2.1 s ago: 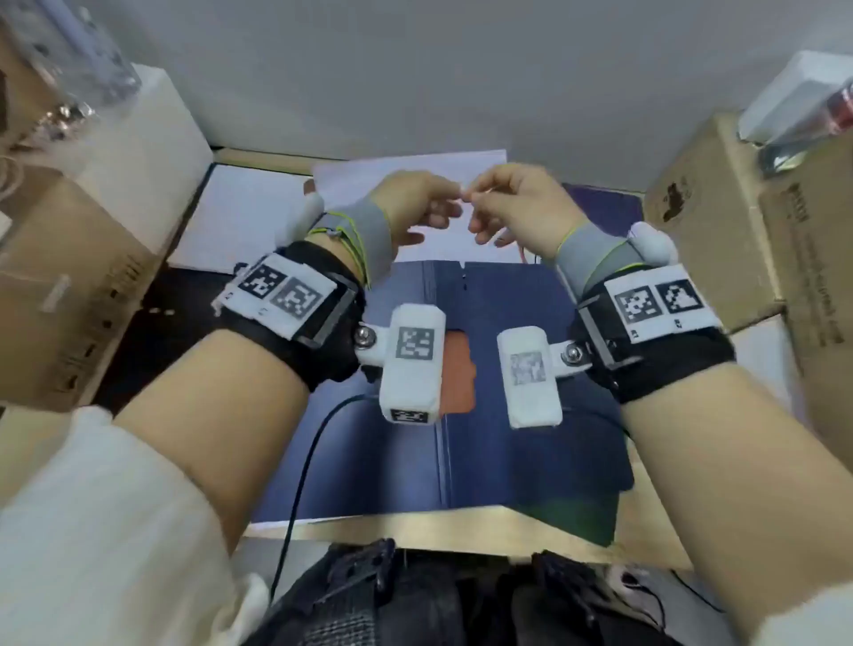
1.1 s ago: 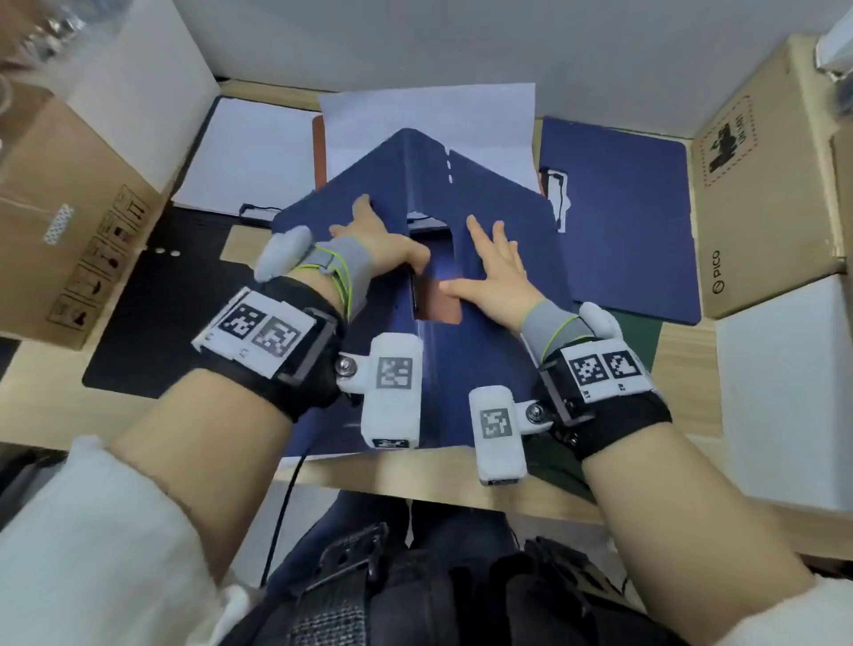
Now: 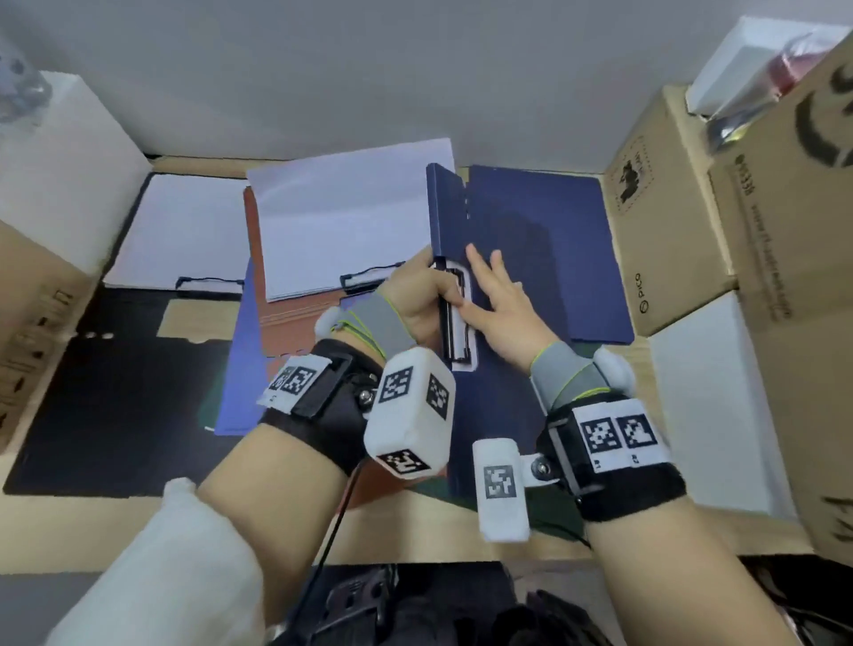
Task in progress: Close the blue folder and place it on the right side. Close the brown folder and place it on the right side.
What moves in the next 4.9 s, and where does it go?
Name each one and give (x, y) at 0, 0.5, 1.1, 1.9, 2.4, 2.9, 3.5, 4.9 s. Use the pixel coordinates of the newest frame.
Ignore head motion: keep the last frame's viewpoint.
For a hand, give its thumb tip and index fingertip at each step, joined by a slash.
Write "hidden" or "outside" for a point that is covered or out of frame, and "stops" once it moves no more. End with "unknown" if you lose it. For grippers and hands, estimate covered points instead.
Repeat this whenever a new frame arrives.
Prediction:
navy blue clipboard folder: (507, 333) (602, 359) (504, 369) (504, 369) (504, 369) (504, 369) (504, 369) hidden
brown clipboard folder: (346, 300) (346, 300) (375, 324) (330, 306) (296, 267) (198, 235) (254, 271) (575, 366)
left hand: (446, 307)/(484, 251) (493, 307)/(510, 291) (275, 400)/(276, 396) (238, 348)/(252, 342) (173, 295)/(172, 301) (220, 331)/(275, 328) (142, 279)/(192, 311) (488, 313)/(498, 328)
right hand: (457, 297)/(467, 242) (486, 339)/(490, 304) (337, 399)/(326, 357) (275, 401)/(266, 340) (255, 310)/(248, 287) (153, 147)/(163, 118) (333, 174)/(359, 138) (527, 330)/(544, 308)

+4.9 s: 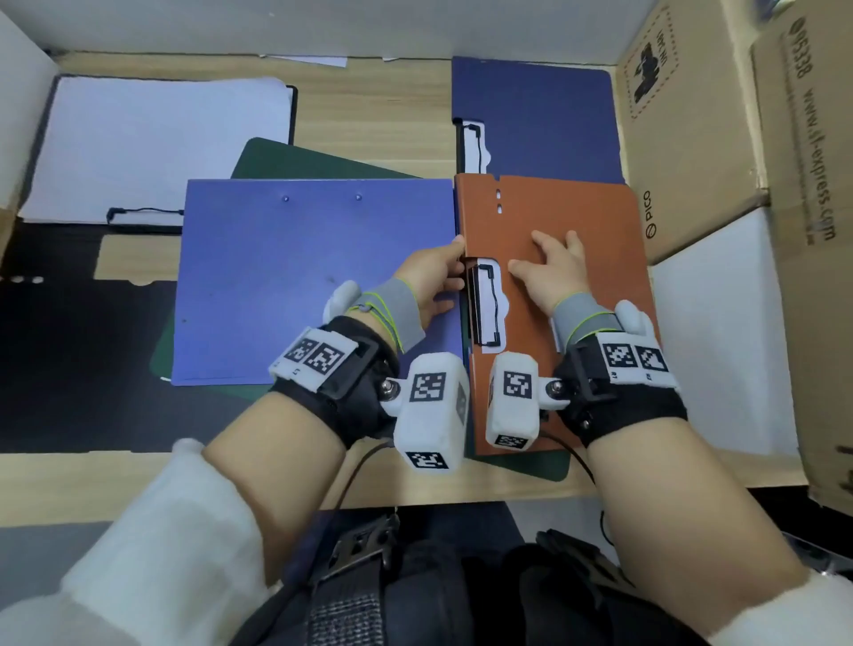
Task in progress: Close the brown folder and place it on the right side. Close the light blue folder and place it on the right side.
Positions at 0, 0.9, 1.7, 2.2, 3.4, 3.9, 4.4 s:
light blue folder: (313, 280) (321, 270) (225, 101) (269, 247) (553, 312) (562, 305) (562, 305)
left hand: (463, 240)/(475, 258) (381, 230)/(368, 173) (246, 111)/(203, 25) (177, 234)/(195, 199) (478, 312)/(483, 273) (438, 204)/(446, 231) (451, 220)/(462, 226)
right hand: (509, 258)/(530, 231) (450, 258)/(453, 221) (426, 204)/(426, 201) (424, 270)/(429, 224) (537, 294)/(581, 264) (468, 309)/(467, 204) (460, 277)/(459, 199)

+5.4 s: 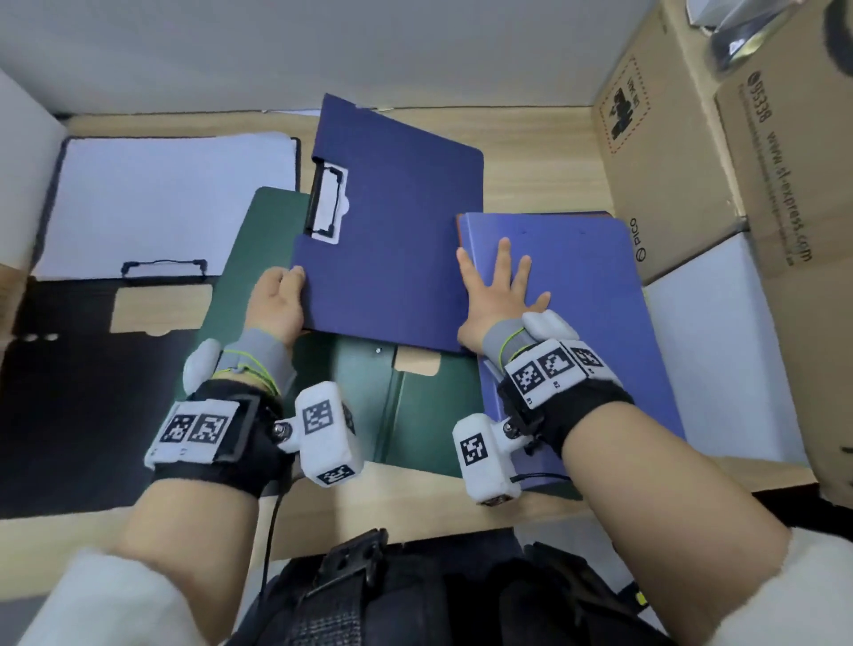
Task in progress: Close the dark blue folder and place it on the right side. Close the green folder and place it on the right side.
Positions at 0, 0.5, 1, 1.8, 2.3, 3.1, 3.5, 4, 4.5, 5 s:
navy blue clipboard folder: (393, 226) (348, 234) (528, 340) (572, 323) (572, 323) (572, 323) (572, 323) (572, 323) hidden hidden
dark green clipboard folder: (373, 366) (373, 366) (373, 366) (377, 326) (383, 325) (312, 277) (220, 223) (480, 307) (566, 326) (534, 319)
left hand: (298, 267)/(301, 289) (228, 295)/(257, 298) (440, 319)/(432, 321) (424, 331)/(361, 262) (402, 330)/(358, 272) (295, 227)/(315, 195) (194, 184)/(250, 158) (428, 290)/(443, 283) (506, 322)/(509, 297) (272, 341)/(267, 321)
right hand: (482, 332)/(459, 249) (457, 209)/(458, 240) (599, 319)/(609, 307) (456, 365)/(481, 267) (487, 355)/(485, 251) (367, 272)/(350, 188) (299, 201)/(269, 121) (485, 279)/(476, 239) (556, 318)/(544, 276) (348, 339)/(322, 288)

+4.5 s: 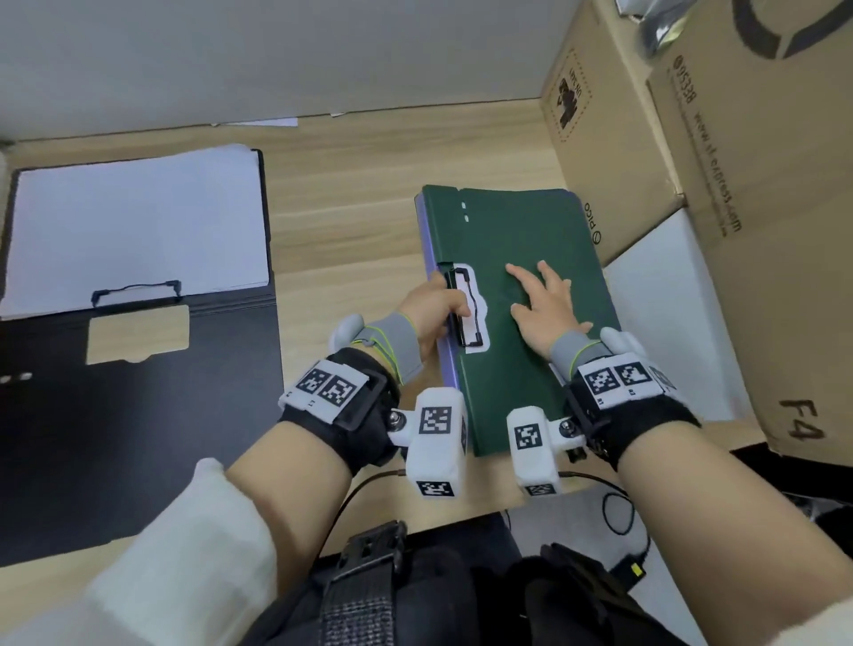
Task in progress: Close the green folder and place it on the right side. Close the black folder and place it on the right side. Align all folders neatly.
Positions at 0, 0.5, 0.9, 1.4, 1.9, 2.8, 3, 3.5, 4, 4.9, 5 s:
light blue folder: (426, 246) (426, 246) (426, 246) (426, 246) (426, 246) (426, 246) (426, 246) (426, 246) (426, 246) (426, 46) (426, 9)
dark green clipboard folder: (520, 313) (486, 308) (486, 308) (486, 308) (486, 308) (486, 308) (486, 308) (486, 308) (486, 308) (231, 57) (422, 23)
olive green folder with black inside: (140, 333) (140, 333) (110, 366) (122, 363) (91, 305) (193, 247) (358, 248) (524, 303) (535, 299) (451, 154) (429, 190)
left hand: (467, 315)/(470, 290) (239, 355)/(231, 335) (133, 511)/(105, 536) (135, 505)/(130, 520) (80, 403)/(92, 385) (165, 277)/(194, 273) (292, 251)/(310, 262) (493, 294)/(424, 288) (496, 301)/(472, 299) (362, 225)/(355, 178) (356, 241)/(351, 186)
right hand: (519, 306)/(505, 267) (315, 346)/(285, 297) (272, 393)/(221, 373) (300, 380)/(237, 373) (234, 328)/(230, 326) (378, 207)/(411, 147) (459, 193)/(468, 179) (579, 288)/(602, 294) (581, 286)/(591, 297) (536, 139)/(544, 132) (526, 127)/(540, 116)

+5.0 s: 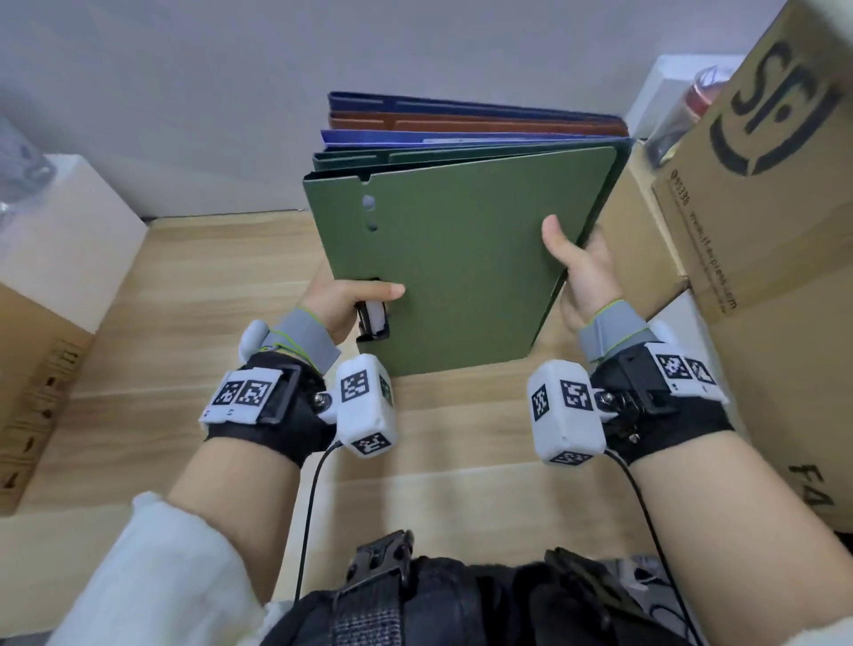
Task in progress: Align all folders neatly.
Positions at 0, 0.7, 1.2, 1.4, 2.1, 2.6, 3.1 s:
navy blue clipboard folder: (473, 108) (471, 108) (469, 105) (463, 104) (509, 115) (516, 140) hidden
brown clipboard folder: (473, 124) (471, 120) (469, 118) (463, 117) (509, 125) (516, 155) hidden
light blue folder: (467, 139) (461, 133) (453, 127) (446, 125) (497, 133) (510, 171) hidden
dark green clipboard folder: (460, 153) (456, 142) (448, 137) (444, 130) (491, 141) (516, 189) hidden
olive green folder with black inside: (460, 260) (466, 261) (462, 261) (461, 256) (493, 252) (501, 274) (505, 220)
left hand: (401, 298)/(401, 256) (403, 186)/(371, 163) (385, 140)/(355, 72) (383, 133)/(353, 71) (424, 238)/(401, 194) (414, 327)/(405, 299) (455, 284)/(434, 256)
right hand: (539, 218)/(552, 210) (554, 178)/(582, 157) (613, 83)/(572, 127) (594, 111)/(597, 130) (597, 156)/(615, 149) (521, 319)/(542, 292) (545, 282)/(560, 273)

